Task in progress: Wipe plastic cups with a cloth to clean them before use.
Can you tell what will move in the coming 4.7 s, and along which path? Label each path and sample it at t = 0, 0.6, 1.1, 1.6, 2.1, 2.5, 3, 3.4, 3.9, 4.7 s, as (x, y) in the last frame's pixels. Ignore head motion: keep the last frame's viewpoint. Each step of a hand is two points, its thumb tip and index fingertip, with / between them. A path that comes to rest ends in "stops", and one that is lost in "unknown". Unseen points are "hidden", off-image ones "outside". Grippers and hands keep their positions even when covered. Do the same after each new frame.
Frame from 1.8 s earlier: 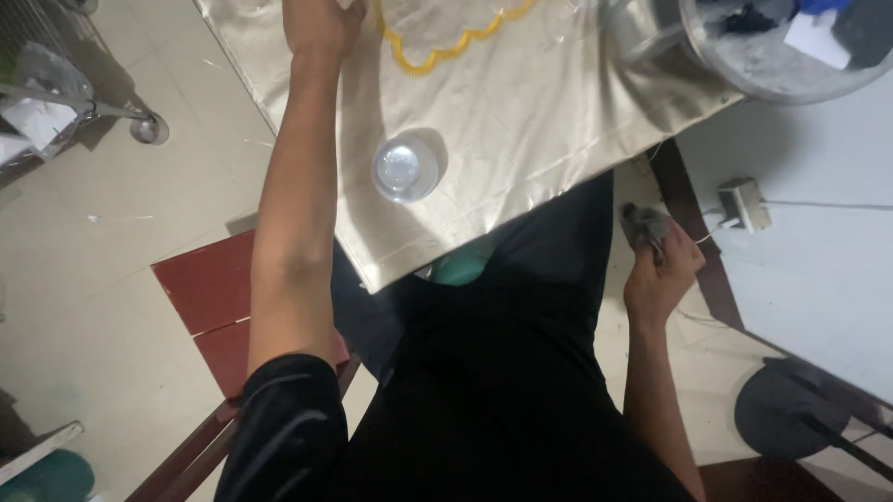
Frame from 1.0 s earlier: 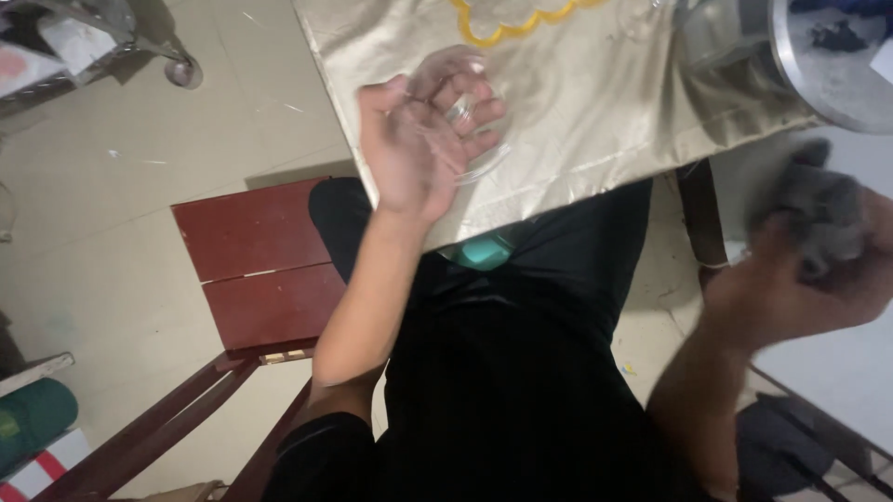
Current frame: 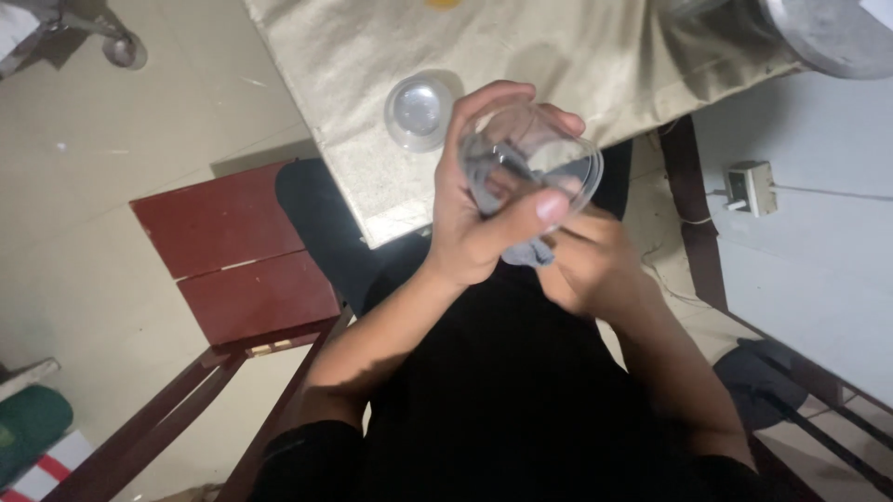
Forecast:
gray cloth: (527, 223) (531, 155) (619, 193) (581, 200) (599, 234) (622, 148) (609, 178) (542, 236) (527, 193) (502, 114)
clear plastic cup: (530, 165) (544, 142) (610, 179) (625, 184) (620, 217) (597, 129) (575, 170) (501, 183) (420, 109) (406, 115)
left hand: (561, 212)/(529, 96) (531, 137)/(552, 87) (612, 230)/(629, 100) (615, 241)/(635, 120) (635, 272)/(641, 123) (588, 205)/(566, 66) (552, 202)/(553, 105) (501, 206)/(511, 125) (430, 104)/(369, 38) (455, 157)/(389, 75)
right hand: (536, 244)/(520, 223) (500, 298)/(511, 211) (728, 248)/(640, 158) (497, 298)/(584, 167) (627, 361)/(589, 184) (745, 182)/(609, 109) (671, 210)/(579, 148) (507, 349)/(504, 219) (533, 193)/(531, 182) (516, 114)/(516, 91)

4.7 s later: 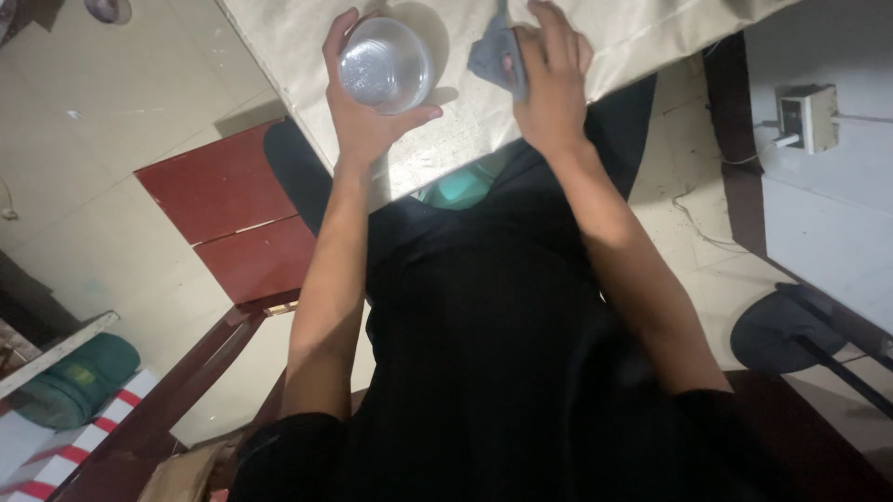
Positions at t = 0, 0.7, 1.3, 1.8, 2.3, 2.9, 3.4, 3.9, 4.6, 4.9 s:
gray cloth: (498, 59) (500, 53) (501, 62) (496, 52) (504, 39) outside (380, 127) (375, 182) (423, 142) (447, 185)
clear plastic cup: (382, 66) (380, 64) (397, 76) hidden hidden hidden hidden hidden hidden hidden
clear plastic cup: hidden hidden hidden hidden hidden (286, 111) (380, 144) (355, 197) (394, 181) (418, 198)
right hand: (515, 58)/(514, 29) (522, 66)/(521, 32) (515, 68)/(520, 40) (509, 69)/(517, 34) (517, 59)/(524, 25) (685, 28)/(720, 4) (360, 282)/(373, 156) (420, 397)/(366, 232) (451, 232)/(419, 194) (453, 253)/(444, 223)

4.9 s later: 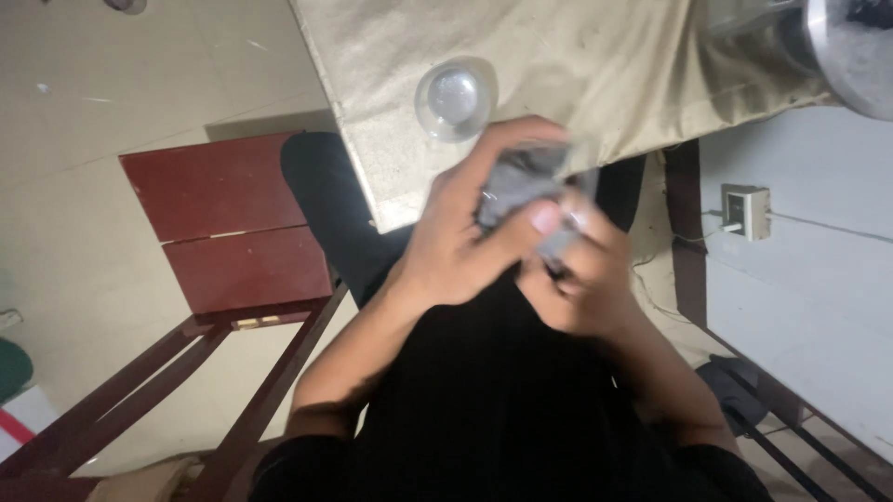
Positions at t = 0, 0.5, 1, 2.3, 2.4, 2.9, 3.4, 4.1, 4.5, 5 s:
gray cloth: (527, 192) (544, 248) (613, 238) (740, 233) (743, 225) (528, 176) (560, 171) (514, 211) (558, 183) (582, 161)
stack of clear plastic cups: (453, 100) (453, 100) (453, 100) (453, 100) (453, 100) (453, 100) (453, 100) (453, 100) (453, 100) (464, 74)
clear plastic cup: (534, 192) (554, 211) (629, 201) (619, 152) (548, 154) (484, 158) (516, 153) (493, 85) (456, 59) (465, 72)
left hand: (540, 205)/(545, 135) (534, 166)/(588, 162) (615, 180)/(661, 149) (590, 111)/(605, 81) (525, 103)/(543, 96) (437, 113)/(486, 109) (477, 121)/(515, 116) (523, 96)/(512, 56) (480, 59)/(473, 33) (487, 73)/(482, 49)
right hand: (522, 254)/(522, 225) (514, 259)/(550, 223) (586, 235)/(588, 217) (836, 223)/(775, 209) (861, 206)/(803, 201) (510, 244)/(539, 162) (562, 214)/(623, 176) (556, 194)/(533, 182) (590, 178)/(576, 165) (613, 159)/(602, 145)

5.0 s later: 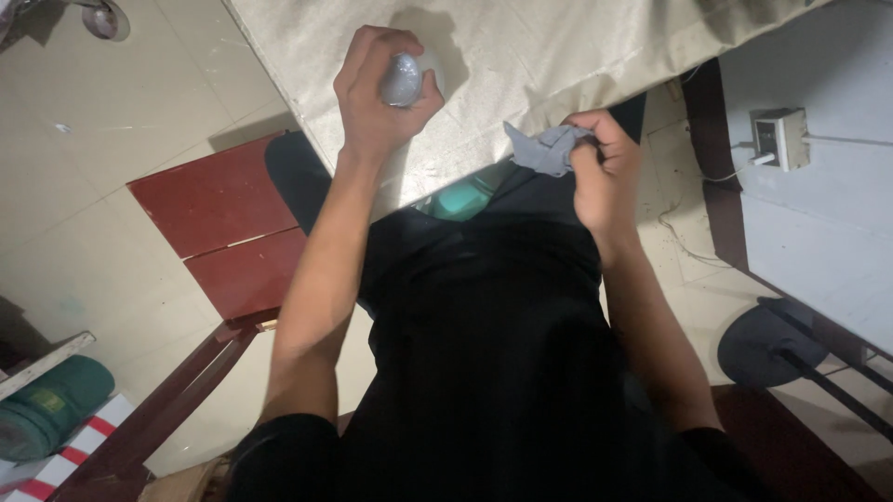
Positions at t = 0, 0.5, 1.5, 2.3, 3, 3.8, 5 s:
gray cloth: (547, 148) (545, 147) (548, 152) (550, 151) (551, 152) (551, 155) (480, 74)
stack of clear plastic cups: (405, 79) (410, 78) (388, 69) (396, 71) (413, 72) (420, 76) (398, 59)
left hand: (428, 75)/(413, 53) (439, 104)/(411, 34) (440, 90)/(357, 31) (449, 96)/(360, 31) (459, 104)/(367, 24) (445, 89)/(405, 31) unknown
right hand: (579, 142)/(565, 129) (575, 143)/(565, 130) (570, 147)/(563, 138) (570, 147)/(561, 137) (573, 146)/(570, 135) (573, 149)/(572, 148) (459, 113)/(504, 41)

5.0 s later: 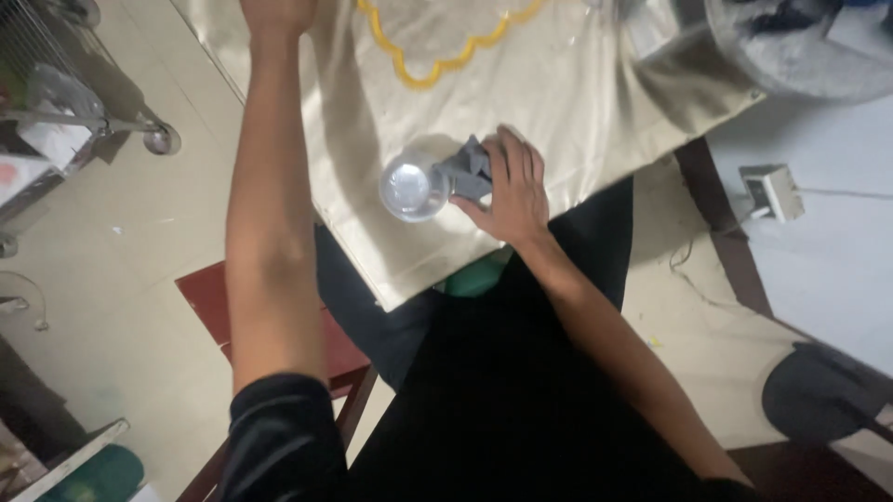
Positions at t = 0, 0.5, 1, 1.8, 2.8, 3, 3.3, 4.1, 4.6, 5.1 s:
gray cloth: (469, 169) (478, 173) (593, 148) (416, 226) (407, 276) (431, 294) (463, 267) (507, 260) (517, 263) (651, 234)
clear plastic cup: hidden (260, 37) (339, 217) hidden (420, 257) (414, 277) (424, 297) (462, 298) (493, 282) (452, 245)
right hand: (454, 201)/(487, 142) (474, 181)/(504, 155) (631, 136)/(608, 113) (418, 349)/(430, 248) (517, 391)/(521, 402) (449, 370)/(420, 347) (445, 308)/(415, 294) (473, 297)/(457, 278) (475, 348)/(474, 286) (682, 281)/(671, 212)

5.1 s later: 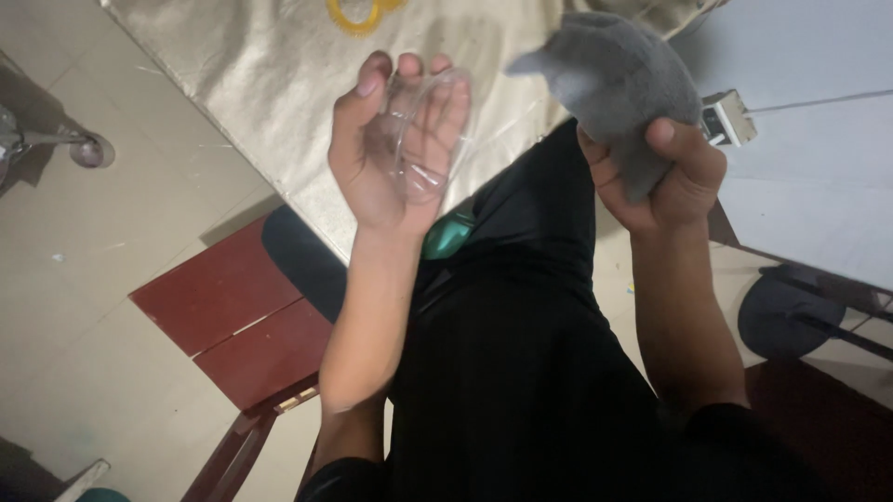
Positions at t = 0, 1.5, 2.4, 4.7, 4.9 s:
gray cloth: (621, 86) (595, 74) (462, 200) outside outside
clear plastic cup: (423, 135) (434, 167) (445, 211) hidden hidden
left hand: (372, 86)/(382, 80) (391, 131)/(390, 127) (449, 187)/(431, 193) (288, 173)/(207, 116) (255, 153)/(189, 92)
right hand: (660, 124)/(637, 60) (582, 130)/(596, 91) (440, 276)/(428, 233) unknown

